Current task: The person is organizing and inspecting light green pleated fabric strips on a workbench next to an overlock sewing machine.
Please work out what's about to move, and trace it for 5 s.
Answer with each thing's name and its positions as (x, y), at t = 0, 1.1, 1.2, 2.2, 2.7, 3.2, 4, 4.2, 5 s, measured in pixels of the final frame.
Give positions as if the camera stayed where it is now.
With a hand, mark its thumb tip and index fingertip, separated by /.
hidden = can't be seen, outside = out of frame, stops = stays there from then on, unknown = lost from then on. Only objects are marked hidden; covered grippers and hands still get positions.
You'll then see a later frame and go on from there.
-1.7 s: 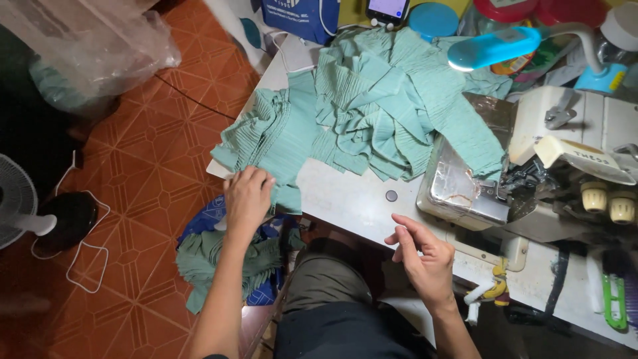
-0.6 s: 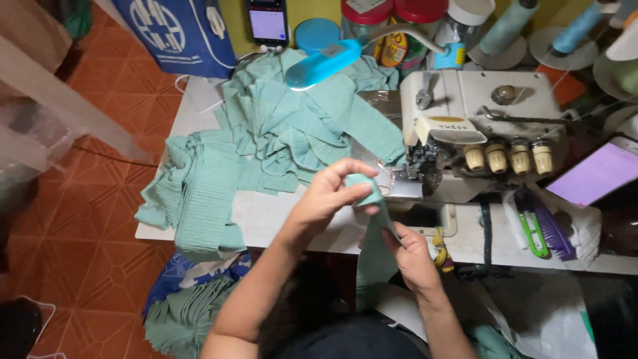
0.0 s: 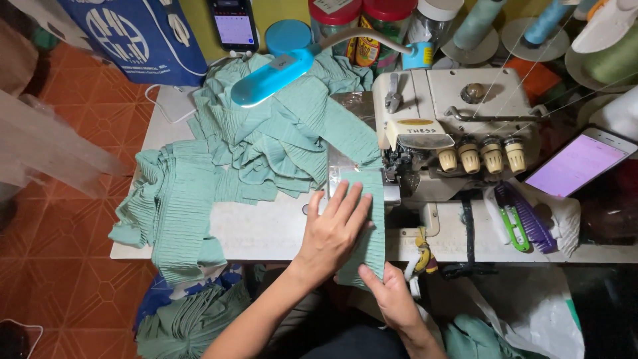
light green pleated fabric strip: (367, 227) (376, 215) (377, 210) (373, 181) (356, 137) (333, 118) (337, 125) stops
light green pleated fabric strip: (184, 214) (184, 214) (184, 214) (184, 214) (184, 214) (184, 214) (184, 214) (184, 214) (183, 193)
stack of light green fabric strips: (167, 204) (167, 204) (167, 204) (167, 204) (167, 204) (167, 204) (167, 204) (167, 204) (178, 179)
left hand: (371, 217)/(368, 196) (378, 185)/(375, 147) (378, 176)/(374, 138) (340, 90)/(328, 96) (295, 68)/(289, 72) (245, 53)/(248, 62) (209, 200)/(189, 204) (202, 246)/(188, 249) (218, 168)/(171, 144)
right hand: (362, 266)/(354, 258) (371, 271)/(400, 238) (370, 273)/(391, 243) (376, 259)/(391, 232) (377, 224)/(391, 199) (384, 202)/(386, 180) (363, 228)/(364, 203) (333, 234)/(326, 213) (295, 256)/(285, 249)

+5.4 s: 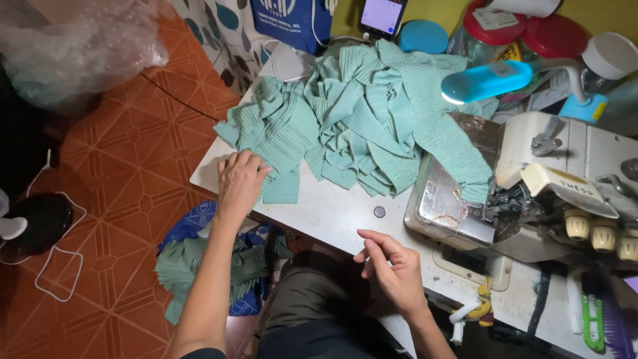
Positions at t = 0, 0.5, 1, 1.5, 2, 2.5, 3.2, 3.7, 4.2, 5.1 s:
light green pleated fabric strip: (274, 148) (313, 157) (303, 153) (409, 206) (471, 256) (493, 250) (480, 234) (477, 211) (483, 196) (480, 180)
left hand: (270, 171)/(260, 172) (328, 192)/(314, 191) (317, 198)/(303, 202) (391, 303)/(370, 305) (470, 278)/(480, 238) (480, 261)/(491, 226) (483, 205)/(482, 168) (480, 150)/(475, 114) (483, 110)/(477, 97) (480, 218)/(480, 171)
right hand: (368, 243)/(357, 235) (304, 124)/(284, 130) (331, 158)/(309, 177) (397, 106)/(378, 97) (435, 269)/(437, 264) (449, 262)/(449, 246) (445, 280)/(483, 263) (444, 281)/(465, 261) (458, 274)/(480, 256) (477, 246)/(482, 226)

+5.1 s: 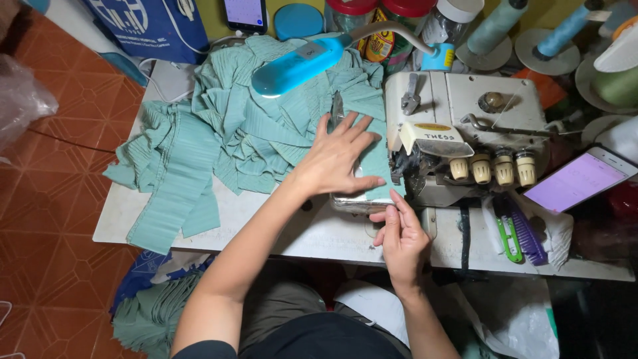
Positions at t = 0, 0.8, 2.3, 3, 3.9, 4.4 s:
light green pleated fabric strip: (371, 150) (364, 118) (364, 118) (364, 118) (364, 118) hidden
light green pleated fabric strip: (177, 184) (177, 184) (338, 252) (372, 235) (375, 207) (375, 192)
left hand: (385, 184)/(376, 140) (237, 187)/(224, 178) (370, 202)/(361, 202) (373, 170)/(363, 174) (383, 155)/(378, 115) (372, 107)/(354, 89)
right hand: (391, 210)/(391, 190) (387, 231)/(388, 208) (356, 262)/(348, 252) (363, 275)/(358, 258) (367, 269)/(378, 246) (374, 268)/(392, 242)

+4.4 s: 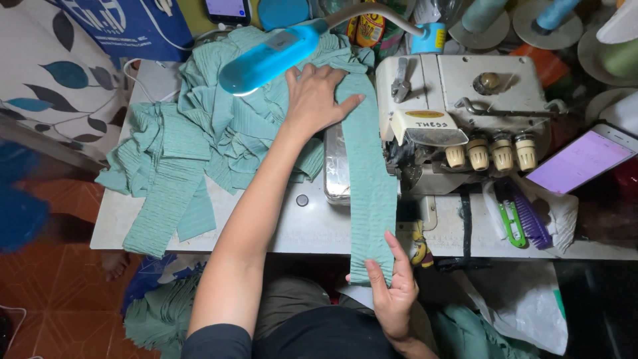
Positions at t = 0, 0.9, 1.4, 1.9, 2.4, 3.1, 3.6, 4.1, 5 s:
light green pleated fabric strip: (370, 184) (344, 118) (334, 105) (328, 110) stops
light green pleated fabric strip: (167, 194) (167, 194) (167, 194) (167, 194) (135, 212) (266, 220) (366, 211) (376, 225) (376, 218)
left hand: (362, 96)/(343, 78) (259, 22)/(258, 42) (225, 29)/(226, 26) (188, 209)/(162, 207) (115, 208)/(121, 211) (314, 313)/(311, 327) (365, 234)/(371, 201) (378, 232)/(385, 201) (380, 195)/(375, 145)
right hand: (371, 263)/(388, 235) (377, 211)/(381, 187) (379, 199)/(381, 174) (360, 231)/(353, 212) (311, 235)/(300, 223) (223, 139)/(206, 136) (362, 228)/(354, 223) (359, 262)/(350, 250) (370, 258)/(372, 236)

